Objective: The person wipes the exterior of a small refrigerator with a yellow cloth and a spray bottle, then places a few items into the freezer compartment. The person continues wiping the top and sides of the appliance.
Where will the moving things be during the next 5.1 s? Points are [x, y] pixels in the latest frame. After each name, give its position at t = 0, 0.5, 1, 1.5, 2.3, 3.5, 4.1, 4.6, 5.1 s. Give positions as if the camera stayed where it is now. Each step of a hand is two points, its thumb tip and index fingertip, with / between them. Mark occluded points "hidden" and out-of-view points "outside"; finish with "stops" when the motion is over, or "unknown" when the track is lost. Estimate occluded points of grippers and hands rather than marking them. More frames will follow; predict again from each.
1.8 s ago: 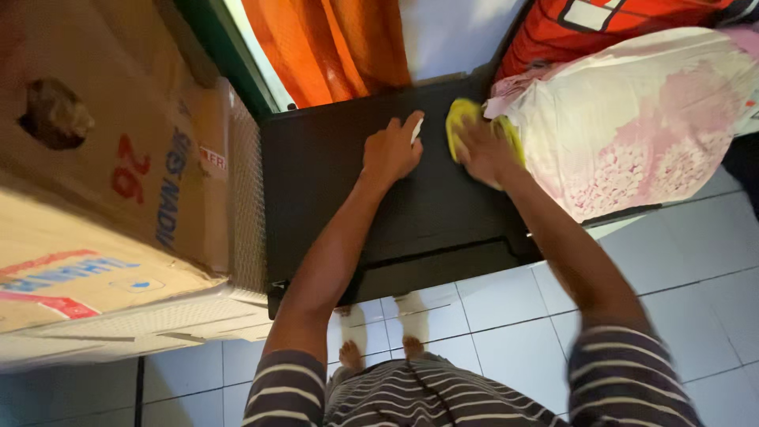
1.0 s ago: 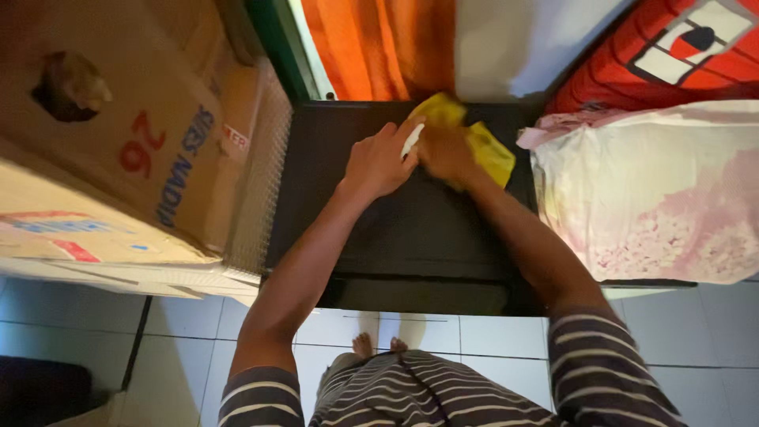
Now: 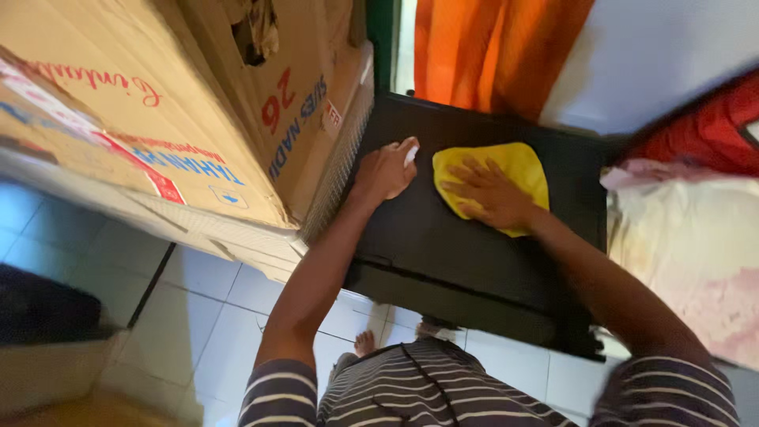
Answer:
yellow cloth: [492, 184] [421, 174] [440, 129] [444, 128] [350, 215] [425, 280] [419, 322] [344, 308] [362, 313]
small white spray bottle: [409, 157] [343, 199] [350, 217] [334, 201] [272, 311] [257, 336] [244, 342] [264, 372] [313, 391]
left hand: [412, 162]/[415, 138] [357, 193]/[344, 166] [359, 211]/[349, 182] [340, 202]/[332, 175] [287, 309]/[270, 283] [270, 333]/[260, 305] [257, 340]/[247, 312] [273, 370]/[260, 343] [325, 390]/[308, 364]
right hand: [466, 191]/[457, 167] [408, 192]/[391, 177] [397, 153]/[382, 134] [409, 141]/[398, 119] [345, 236]/[321, 222] [398, 307]/[378, 285] [393, 354]/[375, 330] [339, 355]/[305, 341] [344, 346]/[306, 335]

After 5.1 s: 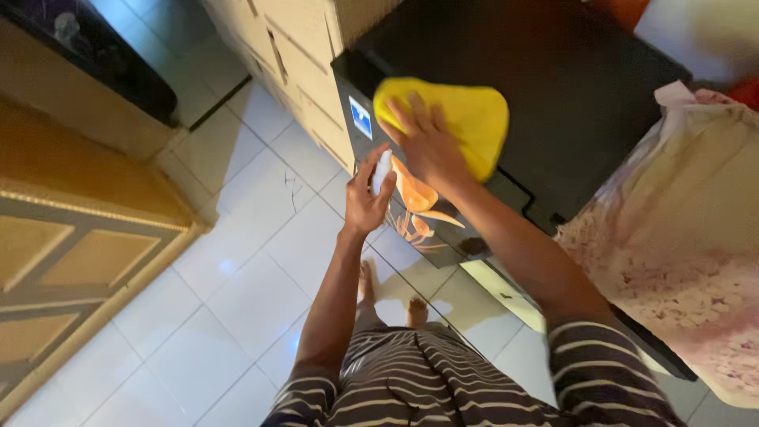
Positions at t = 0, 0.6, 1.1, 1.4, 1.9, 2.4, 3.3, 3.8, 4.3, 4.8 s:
yellow cloth: [445, 123] [457, 133] [513, 182] [499, 156] [520, 170] [619, 116] [628, 139] [617, 154] [588, 113] [561, 165]
small white spray bottle: [381, 173] [356, 193] [365, 185] [377, 185] [399, 171] [469, 183] [588, 58] [659, 58] [578, 29] [479, 105]
left hand: [392, 175]/[384, 148] [365, 194]/[356, 167] [375, 187]/[371, 160] [387, 187]/[385, 160] [412, 175]/[410, 147] [487, 187]/[492, 155] [603, 70]/[632, 36] [662, 66]/[688, 45] [603, 32]/outside [500, 97]/[507, 66]
right hand: [415, 155]/[387, 126] [422, 154]/[394, 130] [489, 202]/[466, 181] [454, 175]/[440, 143] [477, 189]/[473, 157] [559, 114]/[575, 83] [578, 160]/[597, 124] [576, 166]/[593, 134] [536, 111]/[550, 81] [507, 177]/[502, 148]

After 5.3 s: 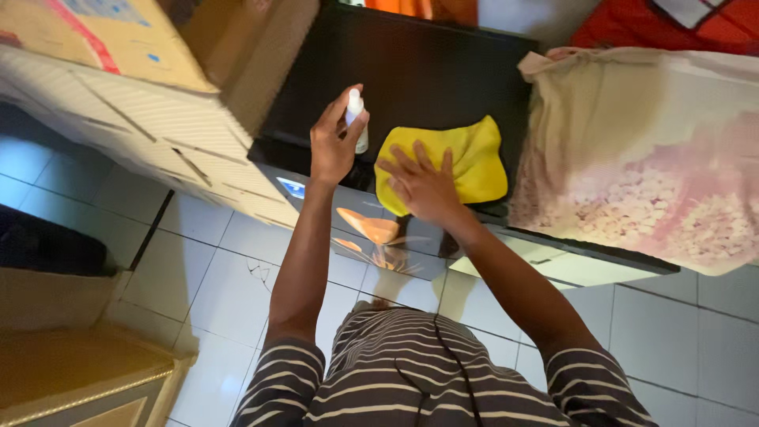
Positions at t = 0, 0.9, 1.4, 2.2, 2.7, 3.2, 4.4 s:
yellow cloth: [441, 164] [317, 109] [346, 122] hidden hidden hidden hidden
small white spray bottle: [357, 121] [310, 91] stops
left hand: [364, 117]/[356, 91] [287, 100]/[259, 75] [380, 154]/[374, 117] [632, 365]/[640, 355] outside outside outside
right hand: [389, 186]/[380, 165] [374, 145]/[379, 111] [391, 183]/[395, 174] [601, 404]/[606, 388] outside outside outside

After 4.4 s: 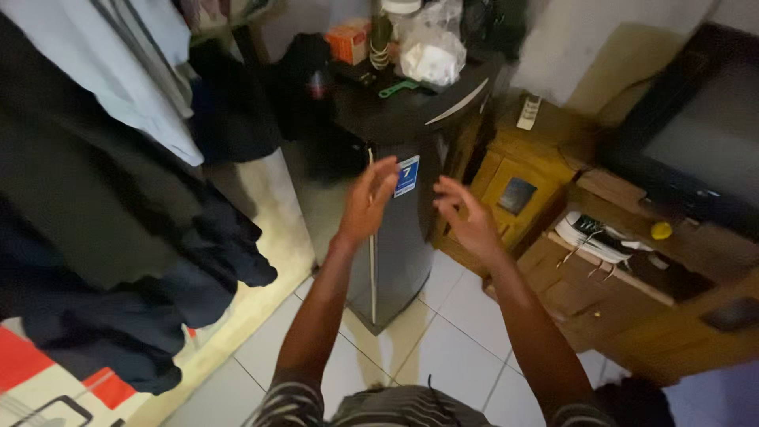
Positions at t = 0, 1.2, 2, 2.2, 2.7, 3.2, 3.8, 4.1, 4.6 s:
orange and white carton box: [349, 42] [369, 4] [408, 6] [386, 107] outside outside outside hidden hidden
left hand: [394, 178]/[395, 159] [370, 21]/[350, 5] [409, 47]/[362, 20] [397, 137]/[350, 113] outside outside outside unknown
right hand: [442, 205]/[444, 178] [414, 1]/outside [425, 17]/outside [384, 89]/[354, 80] [299, 390]/[257, 398] outside outside unknown

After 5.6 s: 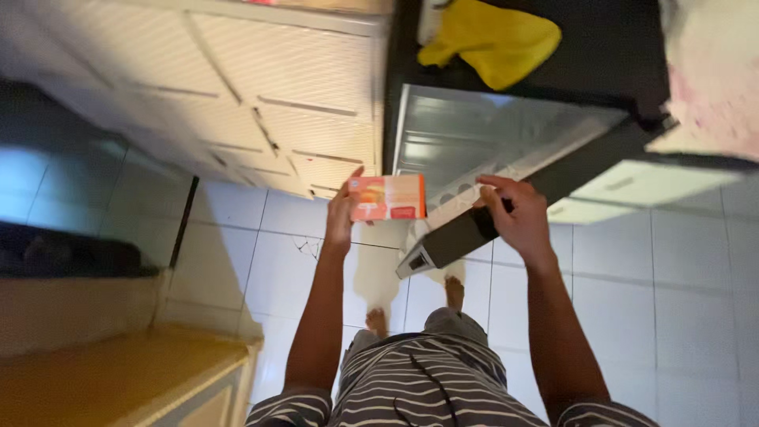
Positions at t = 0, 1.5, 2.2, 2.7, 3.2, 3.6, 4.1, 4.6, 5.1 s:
orange and white carton box: [387, 198] [680, 303] [673, 319] [673, 319] [673, 319] [673, 319] hidden hidden hidden
black mini fridge door with orange flower print: [504, 196] [682, 254] [667, 246] [662, 242] [638, 218] [638, 201] hidden hidden hidden
left hand: [355, 189]/[361, 167] [628, 248]/[625, 242] [618, 249]/[621, 236] [656, 301]/[666, 282] [710, 320]/[732, 297] outside outside outside outside
right hand: [484, 186]/[482, 187] [714, 279]/[749, 254] [681, 273]/[722, 246] [663, 293]/[700, 253] [686, 285]/[731, 268] [730, 298]/[756, 279] outside outside outside

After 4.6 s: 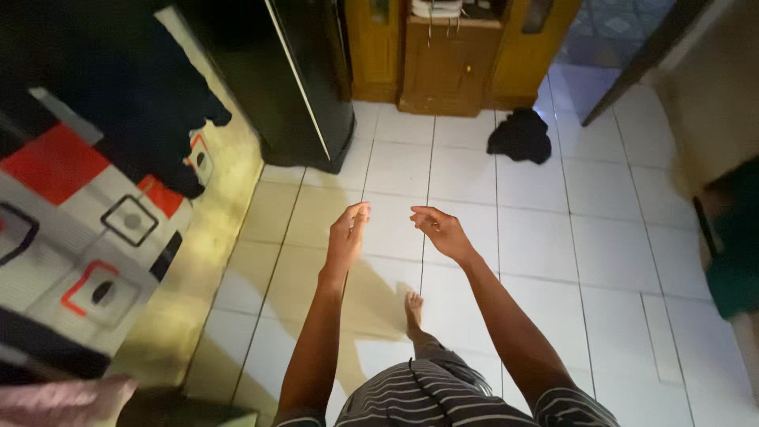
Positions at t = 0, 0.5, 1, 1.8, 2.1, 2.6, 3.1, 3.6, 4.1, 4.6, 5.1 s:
left hand: [363, 210]/[367, 204] [324, 111]/[324, 104] outside outside outside outside outside outside outside outside outside
right hand: [418, 221]/[412, 209] [374, 108]/[369, 96] outside outside outside outside outside outside outside outside outside

